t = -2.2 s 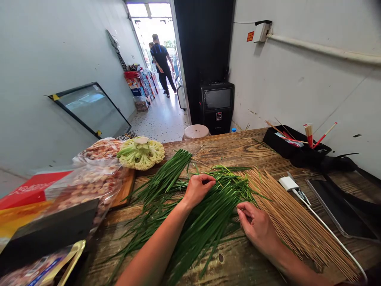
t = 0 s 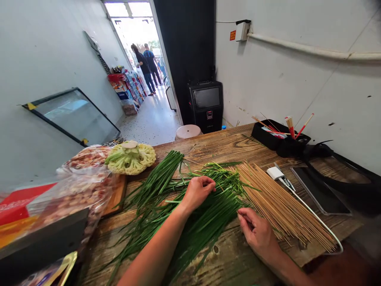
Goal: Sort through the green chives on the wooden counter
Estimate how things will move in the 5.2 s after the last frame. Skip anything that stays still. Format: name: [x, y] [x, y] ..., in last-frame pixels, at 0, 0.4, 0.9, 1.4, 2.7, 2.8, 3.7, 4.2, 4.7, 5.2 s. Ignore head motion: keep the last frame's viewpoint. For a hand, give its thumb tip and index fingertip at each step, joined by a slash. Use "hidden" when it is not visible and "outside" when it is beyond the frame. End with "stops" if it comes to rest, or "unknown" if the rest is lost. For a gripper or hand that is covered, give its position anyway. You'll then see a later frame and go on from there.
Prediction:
aligned bunch of green chives: [207, 226] [207, 225] [207, 226] [212, 229] stops
left hand: [215, 184]/[216, 187] [216, 184]/[218, 188] [219, 190]/[224, 192] [214, 193]/[214, 190] [221, 191]/[225, 191] [223, 195]/[228, 195] [219, 191]/[221, 193] [225, 187]/[226, 183] [221, 185]/[223, 182] [221, 190]/[224, 194]
right hand: [240, 216]/[237, 214] [241, 217]/[236, 216] [240, 216]/[236, 215] [247, 228]/[243, 227] [246, 225]/[243, 225] [246, 225]/[243, 225] [246, 227]/[245, 230] stops

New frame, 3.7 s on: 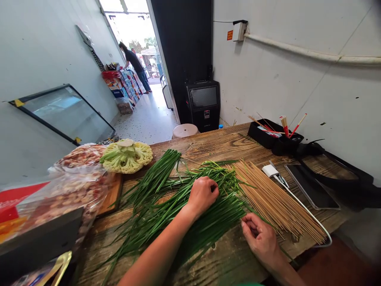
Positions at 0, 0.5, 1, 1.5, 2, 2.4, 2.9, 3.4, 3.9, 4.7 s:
left hand: [215, 189]/[218, 190] [221, 185]/[223, 180] [218, 182]/[220, 179] [218, 187]/[221, 191] [219, 189]/[222, 189] [219, 189]/[222, 191] [218, 189]/[224, 189] [222, 199]/[229, 200] [216, 193]/[215, 192] [219, 187]/[220, 188]
right hand: [242, 222]/[241, 226] [242, 222]/[242, 226] [242, 222]/[241, 226] [242, 221]/[241, 224] [242, 221]/[240, 223] [242, 222]/[241, 224] [242, 221]/[241, 224] [243, 221]/[242, 224] [247, 228]/[245, 231] [247, 227]/[245, 229]

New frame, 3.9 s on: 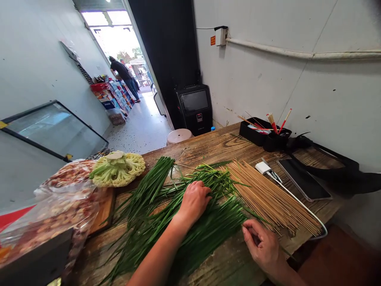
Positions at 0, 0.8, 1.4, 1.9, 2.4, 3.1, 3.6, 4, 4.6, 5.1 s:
left hand: [211, 196]/[211, 195] [213, 190]/[214, 191] [215, 192]/[219, 191] [218, 192]/[221, 194] [217, 192]/[221, 192] [218, 193]/[222, 195] [218, 193]/[221, 194] [218, 193]/[223, 194] [212, 193]/[212, 194] [214, 194]/[214, 197]

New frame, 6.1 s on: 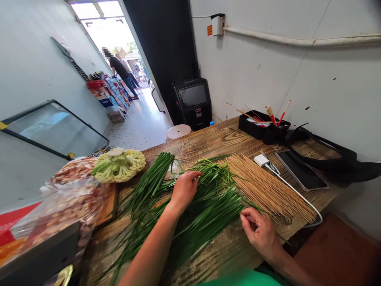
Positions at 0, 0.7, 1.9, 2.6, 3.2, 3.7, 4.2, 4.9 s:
left hand: [197, 179]/[202, 175] [202, 184]/[203, 185] [187, 193]/[190, 191] [187, 180]/[187, 181] [205, 181]/[205, 182] [210, 182]/[211, 180] [212, 180]/[214, 181] [197, 176]/[200, 171]

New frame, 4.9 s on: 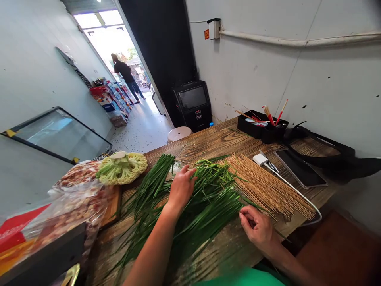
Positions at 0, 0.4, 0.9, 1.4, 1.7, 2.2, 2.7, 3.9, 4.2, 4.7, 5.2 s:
left hand: [197, 176]/[199, 171] [209, 180]/[210, 180] [212, 176]/[216, 179] [214, 183]/[218, 189] [216, 186]/[221, 189] [216, 186]/[221, 193] [219, 196]/[226, 195] [213, 184]/[213, 187] [216, 188]/[218, 189] [218, 187]/[221, 187] [217, 185]/[220, 186]

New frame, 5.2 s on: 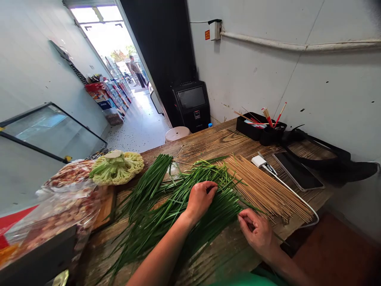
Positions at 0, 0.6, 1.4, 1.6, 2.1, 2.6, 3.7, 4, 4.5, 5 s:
left hand: [216, 187]/[219, 188] [218, 190]/[222, 190] [199, 208]/[205, 205] [195, 206]/[197, 206] [203, 195]/[201, 202] [212, 187]/[215, 188] [215, 186]/[216, 187] stops

